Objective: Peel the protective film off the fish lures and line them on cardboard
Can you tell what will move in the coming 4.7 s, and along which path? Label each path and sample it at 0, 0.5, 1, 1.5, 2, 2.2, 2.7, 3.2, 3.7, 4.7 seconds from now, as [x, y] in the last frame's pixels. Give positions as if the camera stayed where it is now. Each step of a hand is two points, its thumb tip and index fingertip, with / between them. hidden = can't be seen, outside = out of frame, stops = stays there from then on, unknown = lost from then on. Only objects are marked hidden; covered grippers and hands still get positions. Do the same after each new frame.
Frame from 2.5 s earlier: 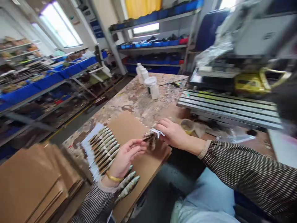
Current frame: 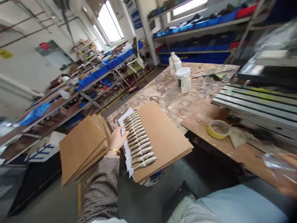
batch of striped fish lures: [138, 140] [136, 140] [137, 136] [137, 135] [137, 137] [137, 140] [137, 144] [138, 146] [141, 145] hidden
left hand: [127, 131]/[124, 127] [126, 124]/[124, 118] [130, 129]/[129, 129] [133, 138]/[129, 130] [133, 142]/[133, 138] [135, 146]/[137, 144] [135, 151]/[140, 144] [137, 157]/[136, 158] [133, 144]/[135, 148] outside

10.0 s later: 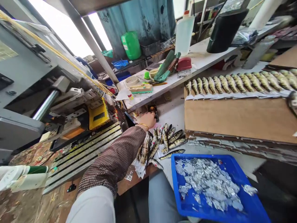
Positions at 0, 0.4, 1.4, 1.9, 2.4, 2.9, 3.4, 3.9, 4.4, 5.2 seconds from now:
small blade with white handle: hidden hidden hidden [249, 216] outside outside outside outside outside outside
striped fish lure with white tail: hidden hidden [158, 131] outside outside outside outside outside outside outside
left hand: [156, 120]/[155, 117] [172, 138]/[162, 132] [162, 133]/[158, 128] outside outside outside outside outside outside outside/[216, 216]

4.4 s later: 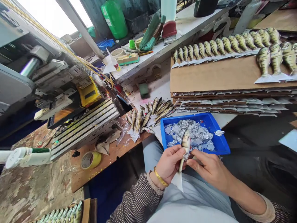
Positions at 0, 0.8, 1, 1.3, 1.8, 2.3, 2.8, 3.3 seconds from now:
small blade with white handle: [197, 159] [201, 160] [200, 159] [200, 160] [200, 161] [205, 150] [234, 141] hidden
striped fish lure with white tail: [184, 152] [186, 149] [187, 151] [187, 152] [189, 152] [186, 144] [181, 136] [207, 108]
left hand: [187, 150]/[188, 154] [188, 150]/[187, 147] [190, 152]/[189, 148] [190, 154]/[190, 149] [193, 152]/[191, 148] [187, 143]/[185, 142] [181, 133]/[177, 132] [212, 106]/[205, 110]
right hand: [188, 160]/[196, 167] [187, 160]/[197, 167] [184, 160]/[197, 164] [184, 162]/[199, 166] [187, 163]/[198, 166] [194, 154]/[196, 146] [220, 139]/[218, 141] [222, 129]/[215, 130]

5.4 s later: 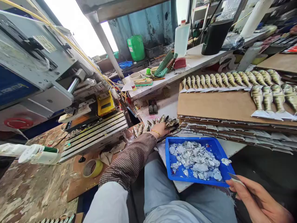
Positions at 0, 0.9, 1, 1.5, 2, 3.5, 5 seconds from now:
small blade with white handle: [238, 182] [213, 179] [214, 182] [212, 186] [209, 187] [207, 188] [216, 183]
striped fish lure with white tail: hidden [193, 178] [192, 177] [192, 174] [191, 175] [191, 174] [195, 168]
left hand: [169, 132]/[166, 129] [194, 177]/[193, 180] [193, 175]/[192, 178] [193, 175]/[200, 180] [194, 176]/[198, 181] [192, 174]/[191, 173] [198, 167]/[195, 165]
right hand: [234, 185]/[232, 177] [206, 176]/[200, 172] [207, 179]/[201, 177] [202, 182]/[201, 189] [199, 186]/[205, 199] [191, 185]/[204, 195] [206, 180]/[207, 178]

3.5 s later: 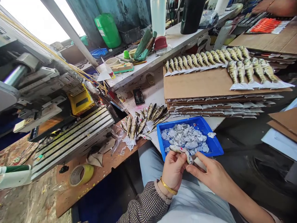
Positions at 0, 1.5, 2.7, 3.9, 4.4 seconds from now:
small blade with white handle: [200, 163] [207, 156] [230, 131] [235, 149] [224, 149]
striped fish lure with white tail: [185, 154] [187, 147] [222, 75] [227, 73] [227, 73]
left hand: [186, 154]/[184, 153] [191, 146]/[187, 145] [225, 70]/[223, 77] [159, 105]/[157, 106] [161, 115]/[158, 113]
right hand: [185, 165]/[197, 170] [199, 156]/[199, 154] [224, 129]/[219, 129] [228, 146]/[224, 144] unknown

